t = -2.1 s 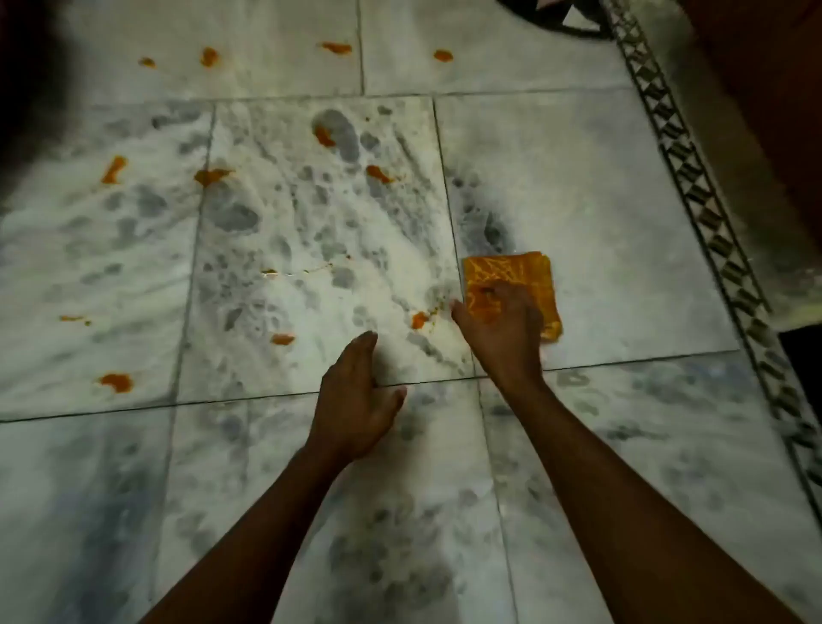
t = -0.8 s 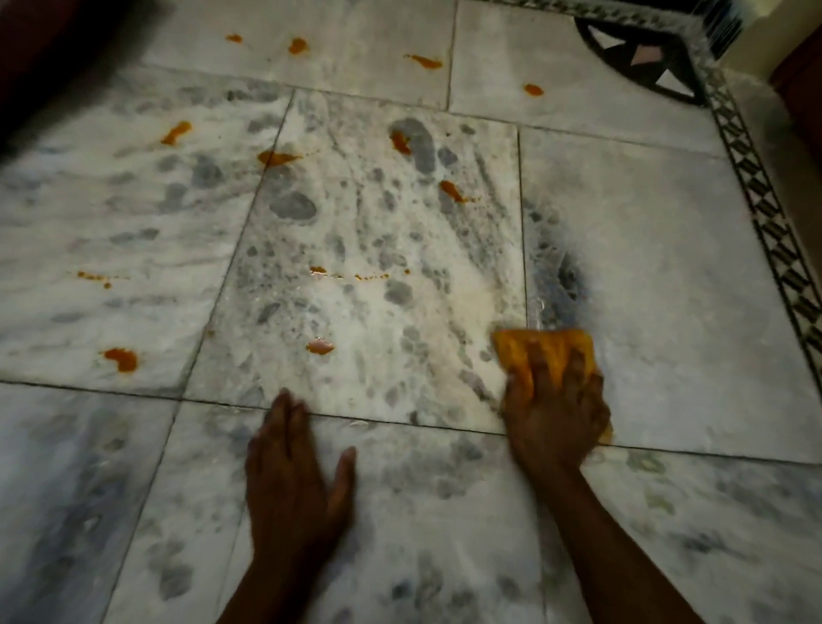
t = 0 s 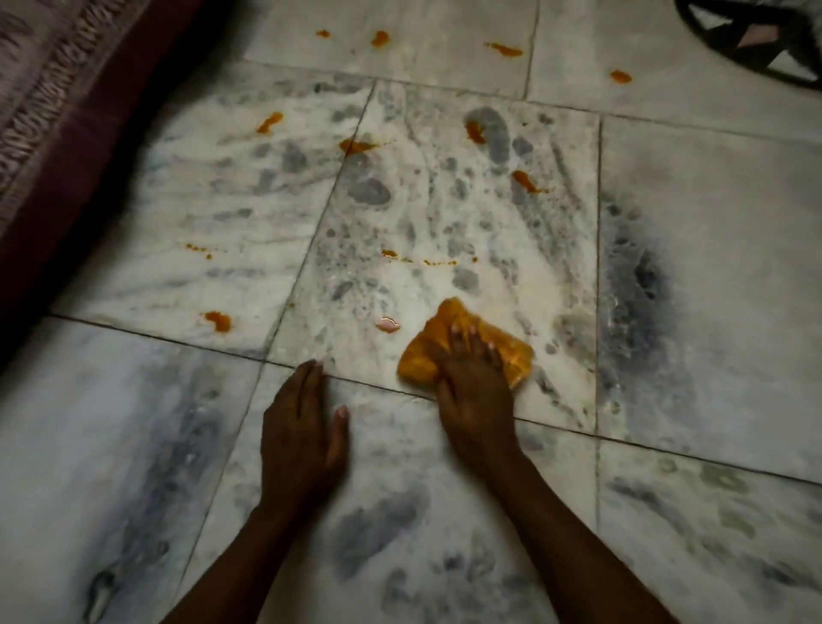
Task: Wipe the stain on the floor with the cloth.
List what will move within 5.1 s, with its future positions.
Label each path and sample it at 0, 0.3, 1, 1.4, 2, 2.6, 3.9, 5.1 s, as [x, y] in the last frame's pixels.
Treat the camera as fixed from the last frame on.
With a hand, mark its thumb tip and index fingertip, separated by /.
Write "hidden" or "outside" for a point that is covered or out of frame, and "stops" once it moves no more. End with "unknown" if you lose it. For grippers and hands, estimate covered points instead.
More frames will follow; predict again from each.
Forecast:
orange folded cloth: [465, 352] [472, 299] [406, 359] [355, 350] [358, 322] [310, 264] [186, 303] [221, 210]
left hand: [341, 408]/[313, 368] [312, 402]/[279, 367] [298, 403]/[274, 373] [280, 400]/[254, 366] [166, 386]/[117, 368] [164, 389]/[127, 367] [161, 392]/[127, 368] [146, 307]/[116, 273]
right hand: [444, 381]/[436, 346] [425, 299]/[447, 274] [384, 396]/[382, 352] [335, 389]/[329, 345] [335, 344]/[346, 306] [266, 257]/[308, 231] [190, 346]/[172, 317] [200, 246]/[200, 213]

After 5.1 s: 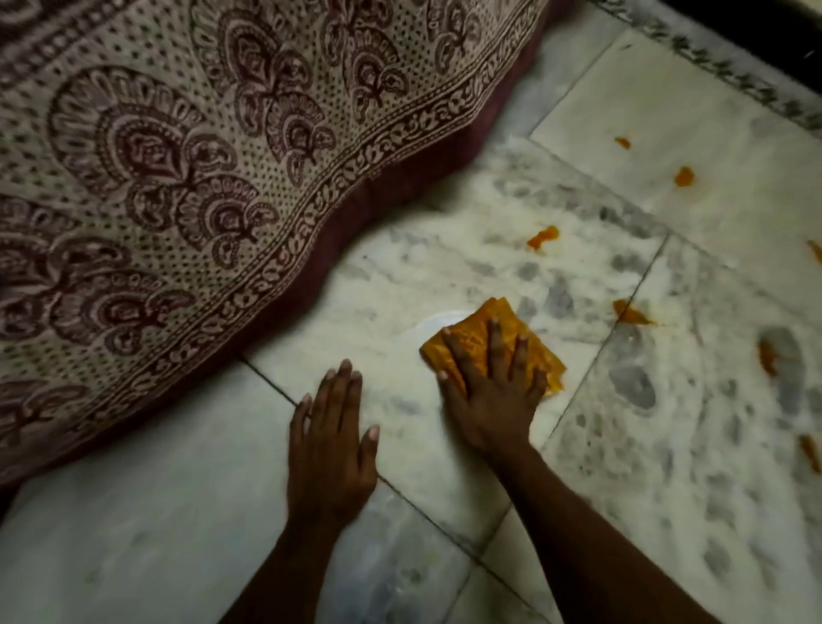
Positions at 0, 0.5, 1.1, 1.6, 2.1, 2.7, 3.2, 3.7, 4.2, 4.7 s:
orange folded cloth: [493, 359] [521, 365] [537, 301] [536, 276] [555, 238] [519, 230] [512, 224] [536, 227] [555, 228] [557, 209]
left hand: [372, 428]/[354, 373] [393, 337]/[387, 297] [396, 333]/[395, 291] [407, 347]/[411, 295] [458, 315]/[440, 263] [455, 314]/[431, 259] [455, 313]/[439, 259] [456, 314]/[442, 260] [458, 312]/[444, 261] [490, 262]/[455, 212]
right hand: [443, 374]/[455, 333] [474, 371]/[499, 331] [493, 283]/[523, 267] [491, 265]/[518, 243] [514, 225]/[533, 206] [484, 239]/[492, 210] [481, 234]/[488, 213] [498, 227]/[513, 208] [517, 232]/[529, 211] [523, 216]/[531, 191]

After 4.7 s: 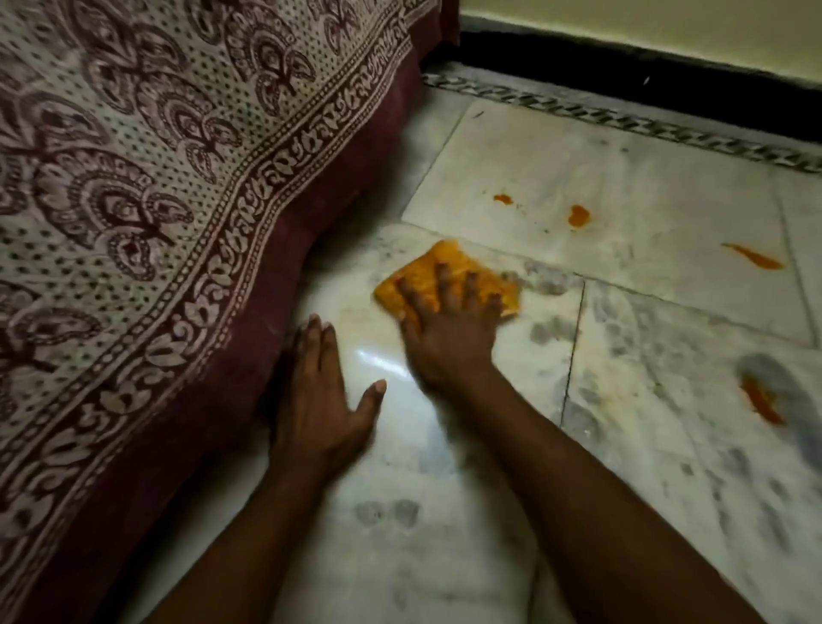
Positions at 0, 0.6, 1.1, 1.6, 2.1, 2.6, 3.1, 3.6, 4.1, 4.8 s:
orange folded cloth: [446, 293] [400, 304] [436, 316] [439, 325] [422, 329] [431, 291] [465, 297] [524, 280] [536, 251] [572, 227]
left hand: [377, 384]/[323, 330] [382, 371]/[326, 337] [388, 399]/[350, 332] [424, 459]/[367, 385] [399, 444]/[347, 382] [398, 445]/[351, 379] [401, 442]/[380, 373] [446, 286]/[427, 253] [442, 292]/[427, 255] [443, 295]/[428, 258]
right hand: [407, 312]/[411, 280] [371, 343]/[359, 315] [408, 351]/[395, 320] [474, 293]/[458, 292] [378, 331]/[390, 281] [382, 282]/[400, 250] [418, 291]/[433, 256] [483, 276]/[492, 245] [488, 257]/[509, 219] [535, 221]/[556, 203]

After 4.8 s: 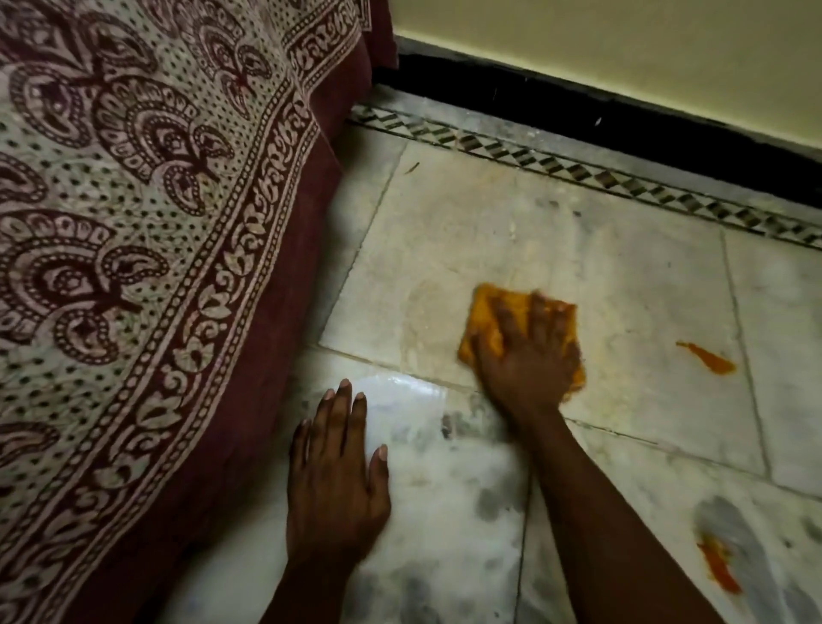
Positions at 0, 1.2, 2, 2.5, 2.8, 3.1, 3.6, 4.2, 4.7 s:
orange folded cloth: [523, 338] [521, 307] [458, 377] [544, 406] [612, 384] [513, 302] [495, 265] [511, 294] [565, 336]
left hand: [374, 454]/[355, 399] [375, 451]/[353, 397] [374, 454]/[353, 402] [405, 474]/[399, 410] [479, 372]/[468, 325] [466, 362]/[450, 323] stops
right hand: [481, 334]/[504, 302] [476, 283]/[505, 266] [417, 396]/[416, 352] [507, 428]/[503, 382] [570, 356]/[596, 333] [475, 310]/[474, 279] [460, 266]/[463, 241] [486, 301]/[478, 273] [533, 342]/[530, 307]

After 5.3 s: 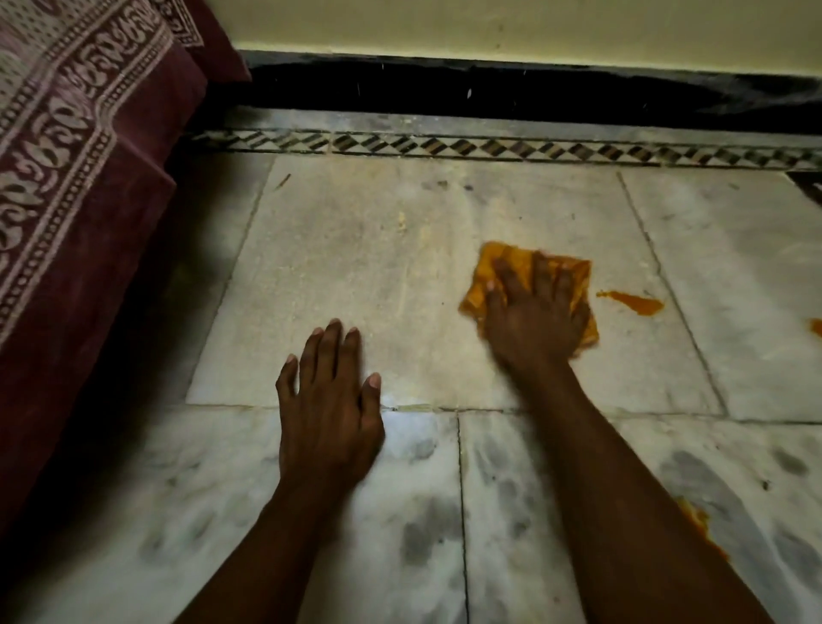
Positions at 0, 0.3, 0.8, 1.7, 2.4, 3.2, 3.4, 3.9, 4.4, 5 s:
orange folded cloth: [530, 297] [503, 362] [566, 383] [615, 278] [542, 297] [650, 265] [555, 293] [602, 351] [624, 413] [783, 553]
left hand: [369, 377]/[350, 333] [372, 376]/[352, 329] [416, 406]/[414, 348] [493, 380]/[483, 330] [492, 379]/[476, 330] [490, 380]/[473, 332] [494, 380]/[474, 333] [494, 381]/[475, 331] [503, 384]/[481, 336] [551, 587]/[523, 495]
right hand: [497, 287]/[507, 264] [457, 391]/[462, 336] [529, 396]/[518, 348] [565, 261]/[595, 240] [510, 320]/[495, 284] [599, 242]/[622, 227] [510, 302]/[512, 266] [558, 369]/[563, 322] [573, 433]/[579, 375] [727, 563]/[727, 488]

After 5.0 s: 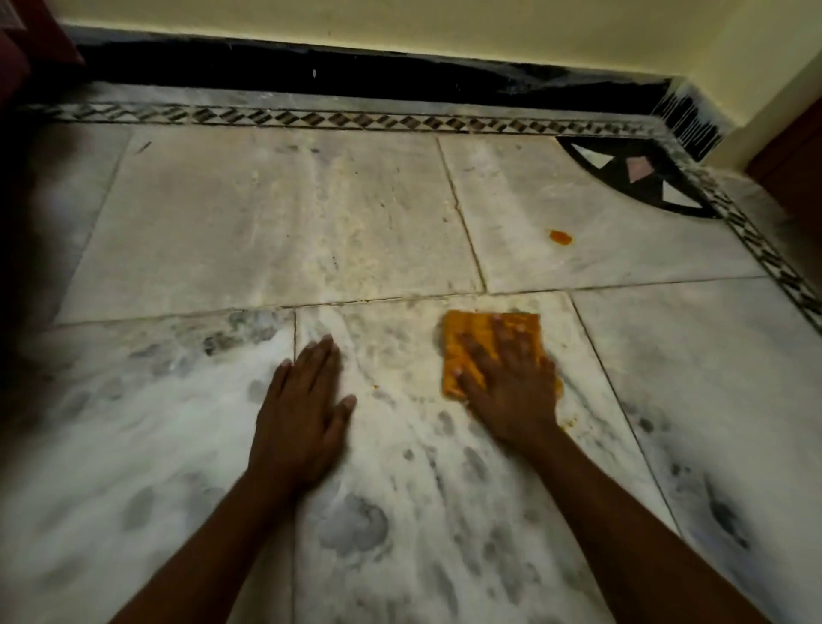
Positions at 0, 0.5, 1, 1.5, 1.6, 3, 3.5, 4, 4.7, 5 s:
orange folded cloth: [496, 358] [499, 380] [541, 379] [550, 386] [532, 353] [557, 515] [568, 528] [633, 565] outside outside
left hand: [348, 396]/[336, 349] [347, 397]/[334, 348] [348, 396]/[335, 350] [349, 398]/[336, 351] [348, 396]/[335, 349] [347, 582]/[305, 513] [348, 585]/[309, 512] outside/[342, 577] outside outside
right hand: [464, 368]/[472, 330] [465, 395]/[471, 356] [503, 390]/[515, 350] [508, 389]/[526, 354] [483, 345]/[507, 318] [494, 520]/[523, 466] [500, 522]/[527, 471] [565, 567]/[584, 508] outside outside

